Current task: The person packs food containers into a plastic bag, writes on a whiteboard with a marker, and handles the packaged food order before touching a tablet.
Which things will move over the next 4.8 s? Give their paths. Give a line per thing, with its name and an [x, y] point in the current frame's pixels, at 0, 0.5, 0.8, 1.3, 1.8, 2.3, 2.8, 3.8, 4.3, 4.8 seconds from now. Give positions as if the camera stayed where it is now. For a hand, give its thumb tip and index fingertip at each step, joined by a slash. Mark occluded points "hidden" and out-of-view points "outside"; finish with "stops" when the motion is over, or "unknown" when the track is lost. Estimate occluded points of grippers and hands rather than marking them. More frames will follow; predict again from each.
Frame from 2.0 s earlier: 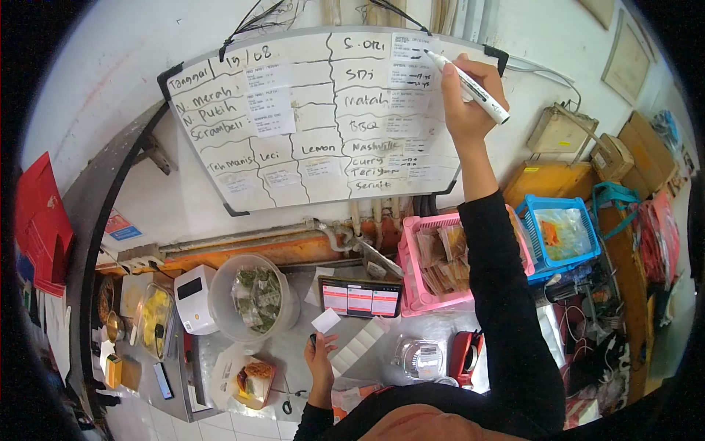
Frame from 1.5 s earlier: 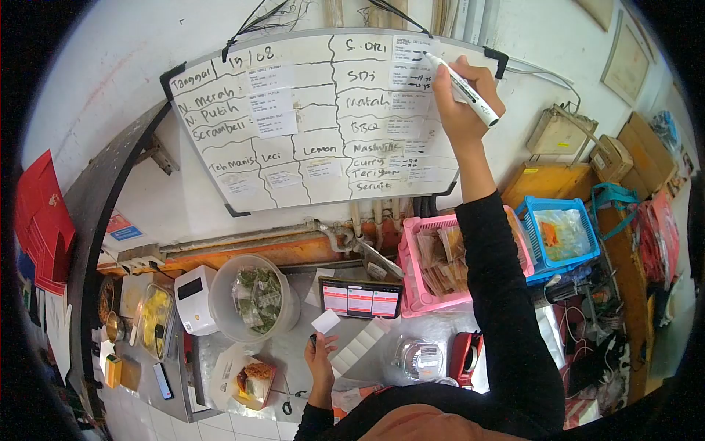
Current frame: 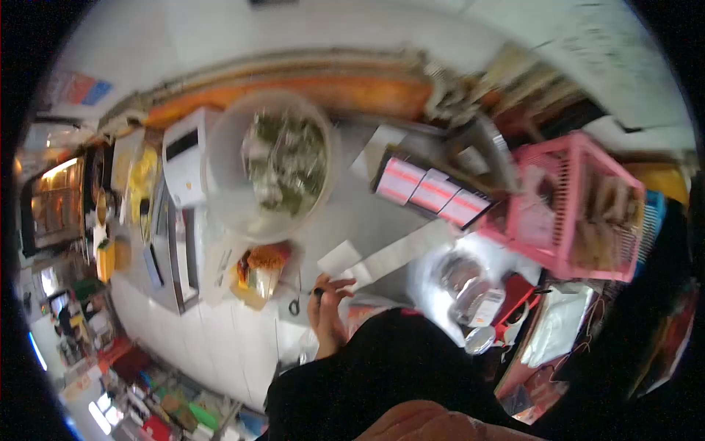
black marker cap: hidden [335, 296] [339, 292] [333, 284] [336, 285] [337, 281] [340, 282] [339, 279] [347, 297] [348, 326]
small white label backing paper: hidden [366, 255] [370, 252] [364, 245] [365, 247] [368, 244] [368, 246] [366, 243] [380, 260] [380, 291]

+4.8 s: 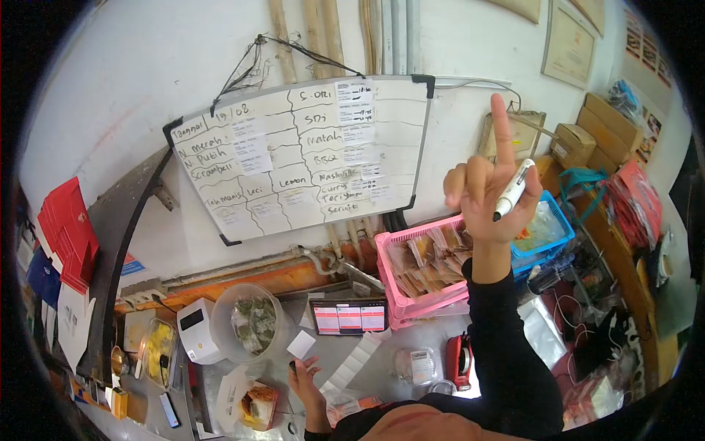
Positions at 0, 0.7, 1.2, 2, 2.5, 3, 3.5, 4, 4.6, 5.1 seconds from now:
white marker pen: [513, 190] [469, 189] [418, 115] [444, 130] [463, 152] [467, 159] [454, 180] [420, 157] [391, 123] [392, 123]
left hand: [295, 362]/[301, 355] [308, 372]/[305, 364] [303, 364]/[299, 358] [299, 356]/[298, 355] [301, 356]/[299, 356] [302, 358]/[300, 358] stops
right hand: [549, 165]/[490, 107] [481, 171]/[436, 153] [400, 105]/[399, 101] [477, 116]/[429, 84] [502, 128]/[452, 83] [508, 137]/[444, 87] [490, 137]/[426, 135] [444, 131]/[399, 141] [373, 110]/[379, 106] [372, 111]/[381, 106]

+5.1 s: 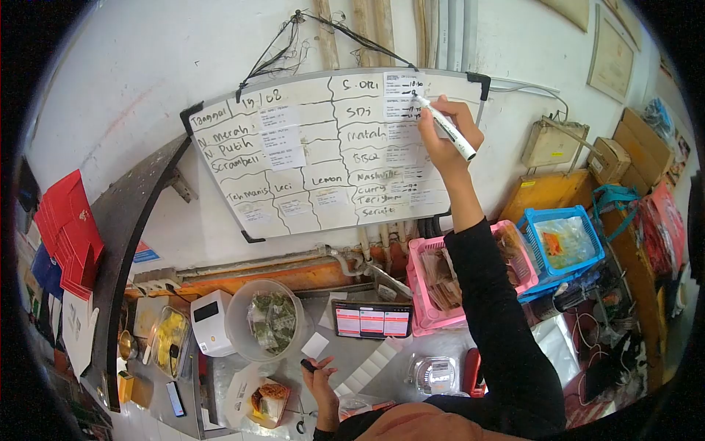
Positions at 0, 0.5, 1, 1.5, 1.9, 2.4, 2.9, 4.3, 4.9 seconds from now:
white marker pen: [447, 126] [450, 126] [451, 128] [486, 146] [448, 207] [457, 204] [449, 203] stops
black marker cap: [308, 366] [309, 365] [309, 366] [309, 366] [317, 360] stops
small white label backing paper: [315, 346] [316, 345] [317, 346] [316, 346] [326, 341] [327, 340] stops
left hand: [325, 370]/[316, 364] [325, 369]/[316, 363] [324, 368]/[317, 363] [324, 368]/[317, 363] [332, 363]/[324, 358] [333, 360]/[326, 357] stops
right hand: [425, 109]/[436, 105] [430, 108]/[440, 105] [431, 109]/[442, 105] [461, 130]/[469, 128] [441, 202]/[444, 193] [448, 198]/[451, 191] [439, 195]/[443, 187] [440, 189]/[445, 185] [442, 189]/[448, 184]

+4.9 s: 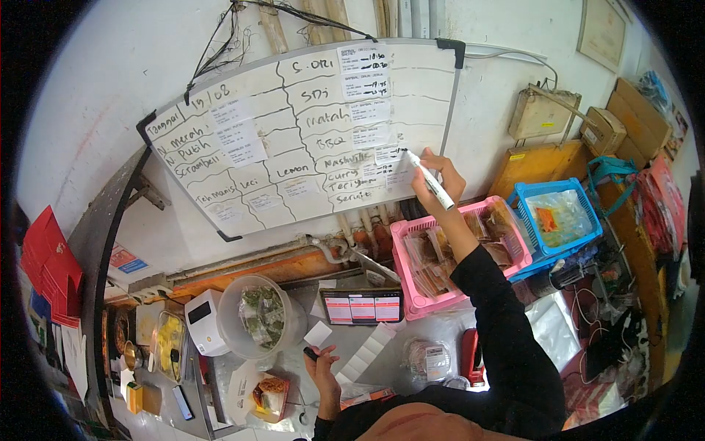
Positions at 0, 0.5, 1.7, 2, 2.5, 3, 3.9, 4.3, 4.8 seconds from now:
white marker pen: [431, 181] [469, 190] [531, 265] [510, 272] [459, 232] [432, 184] stops
right hand: [418, 169]/[425, 164] [492, 175]/[461, 139] [568, 221]/[511, 224] [526, 254]/[478, 200] [482, 195]/[439, 203] [417, 172]/[421, 166] stops

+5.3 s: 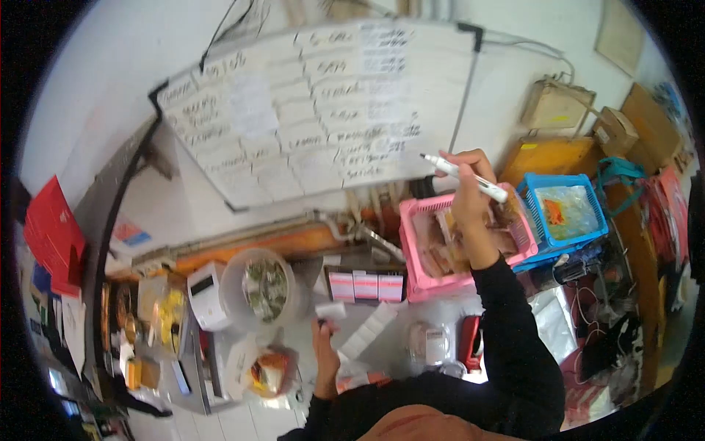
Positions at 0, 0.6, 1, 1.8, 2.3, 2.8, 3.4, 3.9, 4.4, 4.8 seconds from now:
white marker pen: [467, 178] [407, 336] [470, 364] [581, 286] hidden hidden hidden hidden hidden hidden
black marker cap: [321, 324] [368, 342] [429, 372] hidden hidden hidden hidden hidden hidden hidden
small white label backing paper: [331, 312] [316, 377] [385, 370] [508, 335] [466, 364] [297, 398] [267, 408] [270, 405] [298, 421] [351, 412]
long white label strip: [369, 330] [369, 330] [369, 330] [369, 330] [369, 330] [353, 352] [367, 334] [364, 357] [377, 378] [389, 374]
left hand: [328, 326]/[331, 322] [374, 348]/[367, 336] [436, 378]/[427, 362] [506, 343]/[494, 331] [456, 377]/[454, 372] [294, 403]/[291, 401] [263, 413]/[263, 411] [267, 409]/[265, 406] [288, 422]/[291, 414] [348, 414]/[347, 405]
right hand: [452, 166]/[447, 171] [388, 326]/[397, 336] [453, 357]/[455, 365] [577, 277]/[578, 282] [556, 277]/[565, 275] [363, 356]/[357, 345] [346, 350]/[341, 346] [331, 329]/[332, 336] [348, 371]/[309, 375] [361, 322]/[341, 339]

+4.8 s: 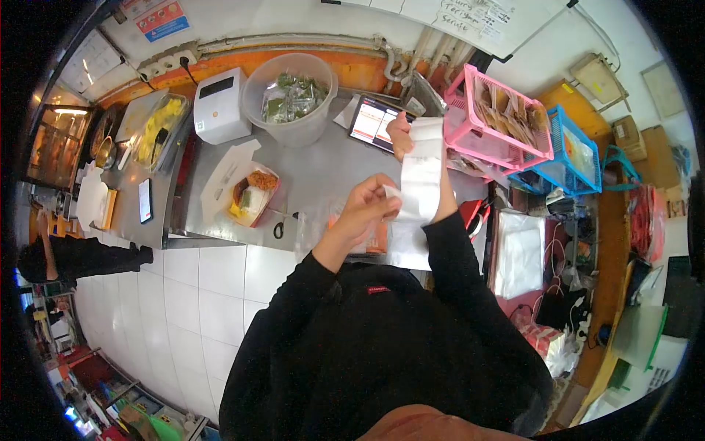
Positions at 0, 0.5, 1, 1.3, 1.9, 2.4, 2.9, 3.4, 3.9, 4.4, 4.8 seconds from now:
small white label backing paper: [394, 197] [331, 164] [262, 147] [280, 153] [323, 174] [251, 203] [318, 199] [467, 252] hidden hidden hidden
long white label strip: [419, 190] [360, 175] [308, 165] stops
short white label strip: hidden [401, 166] [393, 198] [378, 162] [393, 172] [363, 164] [328, 179] stops
left hand: [392, 198]/[390, 189] [344, 179]/[325, 159] [275, 151]/[261, 148] [273, 160]/[272, 157] [307, 173]/[309, 165] [242, 210]/[242, 205] [308, 204]/[302, 192] [454, 257]/[462, 239] [469, 301]/[459, 281] [425, 298]/[417, 290] [340, 242]/[315, 228]
right hand: [422, 115]/[401, 120] [408, 160]/[386, 164] [396, 161]/[402, 151] [387, 149]/[387, 145] [394, 154]/[397, 135] [364, 157]/[371, 141] [329, 189]/[324, 184] [467, 262]/[471, 253] [467, 302]/[465, 298] [465, 290]/[465, 289] [445, 286]/[440, 290]

